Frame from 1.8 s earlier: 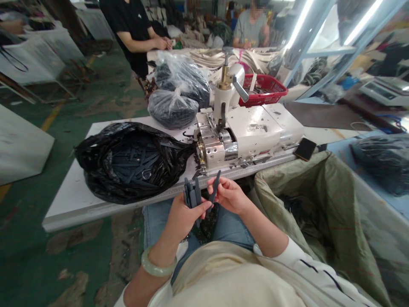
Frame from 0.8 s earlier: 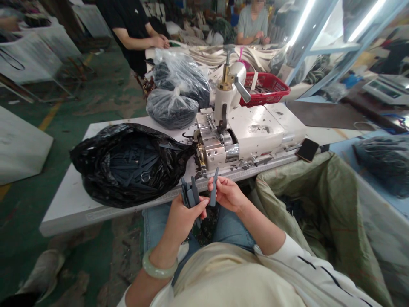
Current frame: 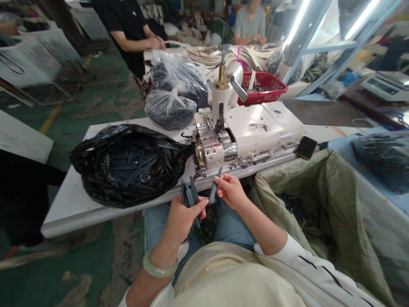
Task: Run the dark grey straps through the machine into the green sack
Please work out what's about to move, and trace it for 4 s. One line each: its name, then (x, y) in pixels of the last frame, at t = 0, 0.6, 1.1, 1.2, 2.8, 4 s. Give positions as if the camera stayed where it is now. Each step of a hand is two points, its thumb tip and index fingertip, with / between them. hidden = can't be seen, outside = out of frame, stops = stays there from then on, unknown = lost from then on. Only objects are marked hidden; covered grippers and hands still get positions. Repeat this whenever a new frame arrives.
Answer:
bundle of dark grey straps: (190, 194) (190, 194) (193, 193) (198, 194) (196, 199) (189, 201)
dark grey strap: (215, 185) (219, 144) (233, 168) (239, 177) hidden hidden
left hand: (208, 201)/(207, 202) (201, 193)/(202, 200) (204, 197)/(203, 203) (210, 199)/(209, 206) (209, 201)/(211, 210) (206, 201)/(200, 199)
right hand: (215, 179)/(220, 186) (220, 142)/(221, 151) unknown

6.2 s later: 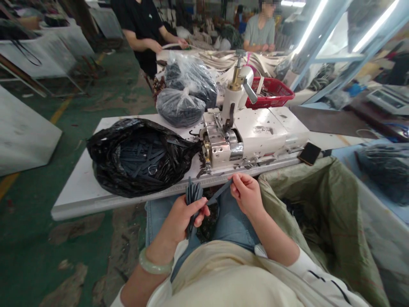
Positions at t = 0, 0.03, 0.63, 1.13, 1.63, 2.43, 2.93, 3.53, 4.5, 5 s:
bundle of dark grey straps: (193, 196) (194, 196) (188, 188) (179, 186) (188, 190) (187, 196) (181, 192) (177, 188) (200, 193) (190, 199)
dark grey strap: (219, 192) (220, 192) (210, 190) (228, 144) (303, 184) hidden hidden hidden hidden hidden
dark grey strap: hidden hidden hidden hidden hidden (213, 194) (212, 195) (229, 149) hidden hidden
left hand: (207, 199)/(207, 208) (208, 197)/(208, 207) (203, 189)/(198, 196) (195, 185)/(192, 191) (195, 182)/(202, 187) (203, 200)/(202, 204) (202, 194)/(196, 196) (194, 188)/(190, 192) (210, 189)/(213, 191) (203, 194)/(204, 201)
right hand: (234, 176)/(230, 180) (235, 178)/(230, 181) (218, 183)/(219, 193) (230, 143)/(231, 151) (317, 175)/(302, 173) (228, 184)/(226, 186) (228, 195)/(225, 187) (229, 148)/(229, 157) unknown

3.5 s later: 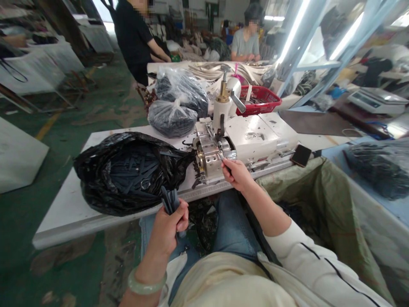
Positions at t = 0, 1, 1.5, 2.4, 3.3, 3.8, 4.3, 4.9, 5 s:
bundle of dark grey straps: (171, 205) (195, 207) (185, 215) (185, 208) (192, 208) (185, 219) (192, 214) (187, 209) (187, 208)
dark grey strap: hidden hidden (207, 208) (221, 160) hidden hidden hidden hidden hidden
dark grey strap: hidden hidden hidden hidden hidden (206, 213) (213, 209) (213, 201) (213, 202)
left hand: (188, 203)/(185, 207) (205, 203)/(208, 204) (198, 209)/(200, 216) (203, 207)/(197, 210) (207, 206)/(205, 208) (199, 212)/(202, 218) (207, 217)/(209, 218) (203, 209)/(203, 214) (202, 208)/(204, 214)

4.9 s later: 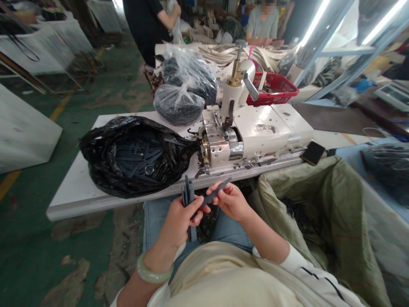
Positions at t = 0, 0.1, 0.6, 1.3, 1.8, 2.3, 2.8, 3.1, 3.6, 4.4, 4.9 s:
bundle of dark grey straps: (189, 197) (189, 197) (188, 195) (184, 197) (199, 198) (197, 208) (189, 202) (186, 202) (193, 197) (185, 194) (206, 204)
dark grey strap: (215, 192) (215, 192) (223, 177) (231, 142) hidden hidden hidden hidden hidden hidden hidden
dark grey strap: hidden hidden hidden hidden hidden hidden (213, 201) (215, 193) (218, 187) (233, 144) hidden
left hand: (204, 198)/(204, 204) (204, 198)/(205, 204) (201, 193)/(205, 199) (192, 186)/(200, 193) (210, 193)/(215, 199) (210, 201)/(211, 208) (206, 207)/(204, 206) (206, 205)/(201, 201) (208, 200)/(204, 202) (195, 191)/(201, 188) (218, 202)/(223, 206)
right hand: (220, 193)/(214, 190) (220, 190)/(216, 188) (225, 170)/(220, 178) (231, 137)/(232, 146) (301, 173)/(304, 171) (204, 201)/(207, 209) (222, 191)/(220, 189) (219, 195)/(214, 187) (218, 193)/(212, 190) (236, 136)/(235, 145) (267, 186)/(261, 181)

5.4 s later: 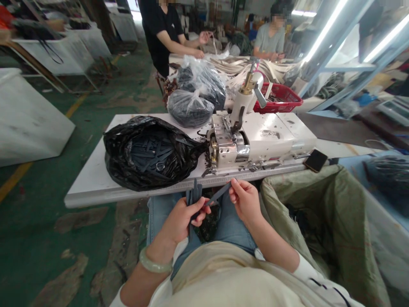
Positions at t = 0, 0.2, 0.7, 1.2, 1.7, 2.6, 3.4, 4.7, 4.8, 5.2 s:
bundle of dark grey straps: (194, 196) (194, 192) (196, 189) (188, 188) (192, 186) (200, 200) (193, 195) (195, 189) (198, 189) (214, 203)
dark grey strap: (219, 194) (220, 195) (212, 192) (237, 145) (241, 146) hidden hidden hidden hidden hidden
dark grey strap: hidden hidden hidden hidden hidden (210, 193) (215, 199) (272, 154) (290, 183) hidden
left hand: (207, 200)/(211, 204) (209, 195)/(212, 194) (208, 192)/(207, 187) (197, 182)/(204, 186) (202, 181)/(207, 184) (214, 196)/(213, 207) (206, 192)/(203, 204) (205, 182)/(210, 187) (208, 185)/(215, 187) (228, 202)/(230, 205)
right hand: (233, 180)/(230, 187) (231, 195)/(229, 191) (218, 201)/(212, 191) (238, 142)/(238, 151) (243, 140)/(242, 146) (215, 183)/(217, 200) (241, 205)/(226, 204) (275, 156)/(268, 162) (297, 175)/(291, 180) (237, 185)/(227, 188)

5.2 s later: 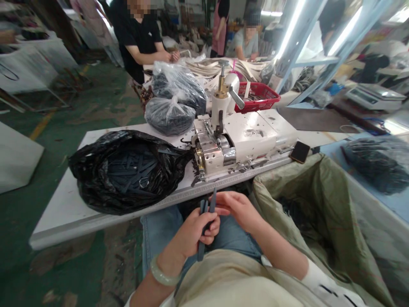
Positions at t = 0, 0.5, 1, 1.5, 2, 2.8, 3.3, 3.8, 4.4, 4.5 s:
bundle of dark grey straps: (204, 217) (186, 221) (186, 212) (187, 215) (181, 217) (196, 235) (190, 219) (187, 216) stops
dark grey strap: (213, 204) (204, 201) (208, 198) (219, 160) (223, 148) hidden hidden hidden hidden hidden
dark grey strap: hidden hidden hidden hidden hidden (199, 218) (209, 198) (221, 150) (272, 164) (297, 173)
left hand: (219, 213)/(221, 216) (200, 212)/(204, 220) (204, 211)/(199, 214) (200, 204)/(205, 211) (191, 202)/(195, 210) (198, 198)/(211, 215) (205, 208)/(208, 215) (198, 202)/(204, 212) (189, 195)/(203, 204) (185, 193)/(205, 203)
right hand: (226, 192)/(217, 197) (208, 189)/(204, 193) (211, 192)/(204, 194) (218, 160)/(217, 169) (223, 144)/(224, 152) (201, 204)/(197, 208) (211, 199)/(203, 198) (222, 148)/(224, 156) (276, 160)/(269, 166) (293, 177)/(293, 182)

